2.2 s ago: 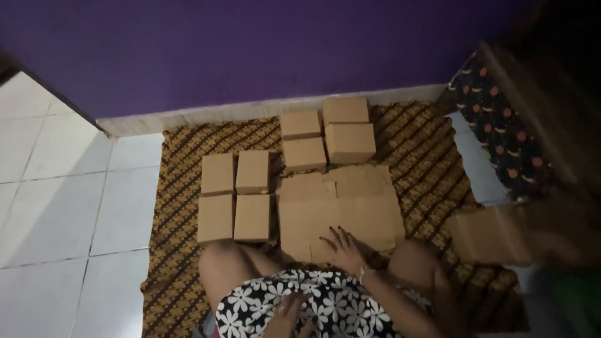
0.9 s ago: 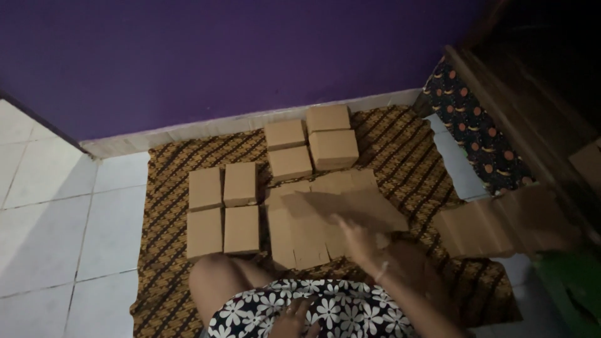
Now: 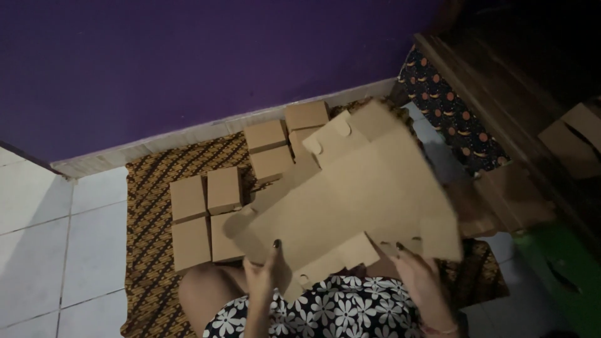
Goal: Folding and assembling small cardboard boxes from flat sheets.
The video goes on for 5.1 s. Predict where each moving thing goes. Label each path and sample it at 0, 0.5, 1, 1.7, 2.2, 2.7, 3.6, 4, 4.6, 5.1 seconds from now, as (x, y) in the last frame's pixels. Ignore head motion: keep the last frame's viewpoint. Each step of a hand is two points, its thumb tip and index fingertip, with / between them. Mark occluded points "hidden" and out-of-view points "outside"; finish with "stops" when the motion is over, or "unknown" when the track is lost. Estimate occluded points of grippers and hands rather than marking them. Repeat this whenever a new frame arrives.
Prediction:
brown die-cut cardboard box blank: (346, 202) (327, 240) (339, 229) (328, 212) (313, 218) (311, 219) (298, 206) (297, 202) stops
left hand: (275, 247)/(275, 248) (259, 255)/(256, 252) (252, 243)/(226, 222) (355, 256)/(326, 231) (334, 273)/(336, 268) (328, 259)/(328, 268) (330, 236)/(339, 237) (326, 233)/(336, 239) (330, 233)/(335, 229) (329, 233)/(336, 234)
right hand: (401, 255)/(400, 227) (427, 226)/(423, 200) (405, 211)/(412, 199) (348, 261)/(352, 242) (344, 239)/(347, 235) (344, 240)/(341, 239) (340, 228)/(337, 224) stops

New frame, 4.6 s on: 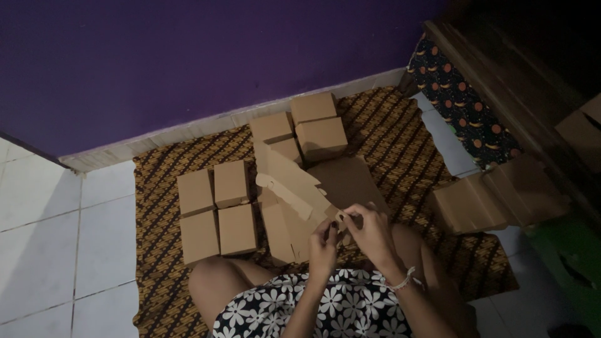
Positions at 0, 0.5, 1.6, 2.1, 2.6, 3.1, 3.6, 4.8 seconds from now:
brown die-cut cardboard box blank: (302, 195) (302, 192) (307, 208) (315, 201) (330, 205) (324, 209) (324, 207) (320, 202)
left hand: (335, 225)/(340, 222) (333, 225)/(340, 226) (323, 224)/(330, 218) (311, 210)/(324, 218) (298, 213)/(301, 206) (270, 218)/(274, 208) (332, 221)/(327, 212) (337, 221)/(332, 207)
right hand: (344, 220)/(344, 215) (343, 221)/(341, 214) (335, 227)/(330, 213) (324, 242)/(319, 210) (402, 200)/(400, 184) (376, 208)/(377, 193) (367, 205)/(371, 200) (354, 213)/(355, 205)

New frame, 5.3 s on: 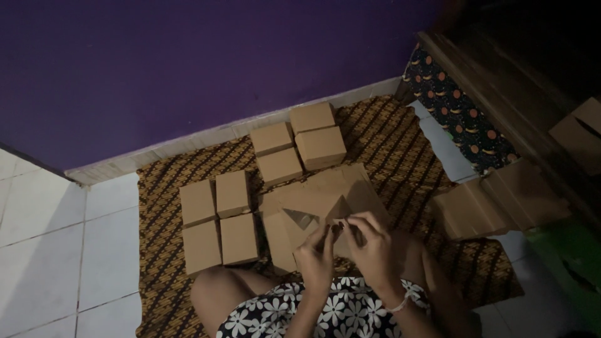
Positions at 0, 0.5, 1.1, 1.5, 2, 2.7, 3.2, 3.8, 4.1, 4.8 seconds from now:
brown die-cut cardboard box blank: (321, 211) (317, 214) (318, 215) (318, 213) (320, 205) (316, 213) (309, 212) (303, 208) (315, 214) (325, 222)
left hand: (331, 233)/(326, 223) (336, 238)/(335, 225) (335, 236)/(332, 223) (334, 235)/(331, 221) (332, 234)/(331, 217) (331, 234)/(326, 217) (328, 231)/(325, 212) (304, 214)/(312, 213) (294, 214)/(300, 215) (327, 220)/(327, 225)
right hand: (345, 227)/(346, 220) (348, 226)/(352, 219) (349, 229)/(354, 221) (351, 229)/(350, 222) (347, 231)/(351, 220) (344, 227)/(343, 218) (339, 235)/(328, 214) (337, 243)/(317, 212) (354, 231)/(360, 209) (366, 219)/(370, 210)

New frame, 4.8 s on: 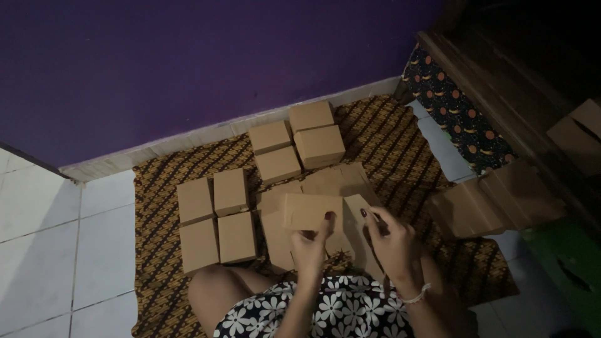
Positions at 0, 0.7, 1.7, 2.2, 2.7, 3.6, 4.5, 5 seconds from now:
brown die-cut cardboard box blank: (327, 220) (314, 215) (298, 210) (301, 222) (305, 228) (315, 231) (310, 219) (311, 218)
left hand: (329, 218)/(329, 222) (303, 218)/(310, 221) (328, 222)/(321, 231) (337, 237)/(333, 223) (320, 227)/(323, 224) (323, 234)/(327, 234) (319, 229)/(317, 219) (318, 230)/(321, 222)
right hand: (368, 217)/(372, 209) (373, 232)/(364, 205) (342, 229)/(338, 216) (346, 219)/(345, 209) (341, 221)/(338, 214) (334, 213)/(333, 210) stops

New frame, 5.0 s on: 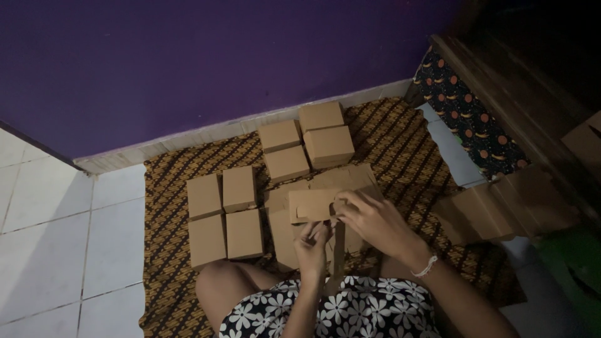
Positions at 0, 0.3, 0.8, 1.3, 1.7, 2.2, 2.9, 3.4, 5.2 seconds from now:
brown die-cut cardboard box blank: (319, 216) (321, 216) (320, 214) (319, 213) (312, 207) (322, 212) (326, 237) (329, 251) (307, 232)
left hand: (326, 228)/(330, 220) (327, 225)/(329, 217) (327, 223)/(331, 217) (327, 223)/(328, 214) (328, 226)/(308, 220) (327, 226)/(315, 218) (306, 216)/(319, 210) (278, 239)/(289, 234) (317, 219)/(330, 220)
right hand: (344, 215)/(344, 210) (346, 212)/(341, 208) (348, 216)/(341, 211) (350, 209)/(337, 207) (360, 220)/(335, 203) (360, 226)/(340, 205) (387, 216)/(386, 183) (373, 211)/(368, 181) (356, 214)/(351, 208)

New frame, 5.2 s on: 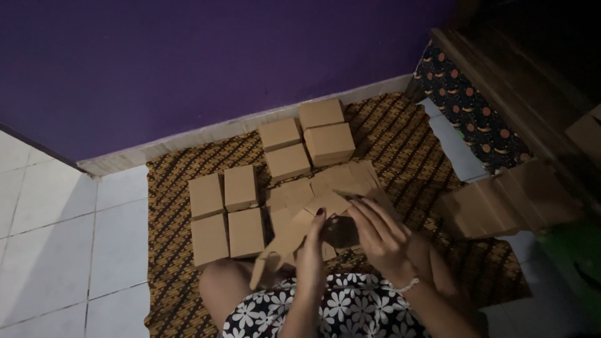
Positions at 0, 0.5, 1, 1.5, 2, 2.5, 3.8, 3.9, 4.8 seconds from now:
left hand: (318, 217)/(330, 217) (308, 224)/(321, 226) (294, 252)/(320, 222) (311, 253)/(317, 237) (306, 246)/(315, 232) (308, 248)/(319, 234) (310, 260)/(321, 243) (326, 251)/(334, 242) (330, 239)/(332, 228)
right hand: (356, 211)/(351, 206) (363, 210)/(356, 205) (354, 211)/(348, 200) (349, 219)/(351, 210) (351, 218)/(353, 213) (350, 220)/(352, 214) (346, 224)/(347, 210) (346, 224)/(349, 211) (340, 226)/(336, 216)

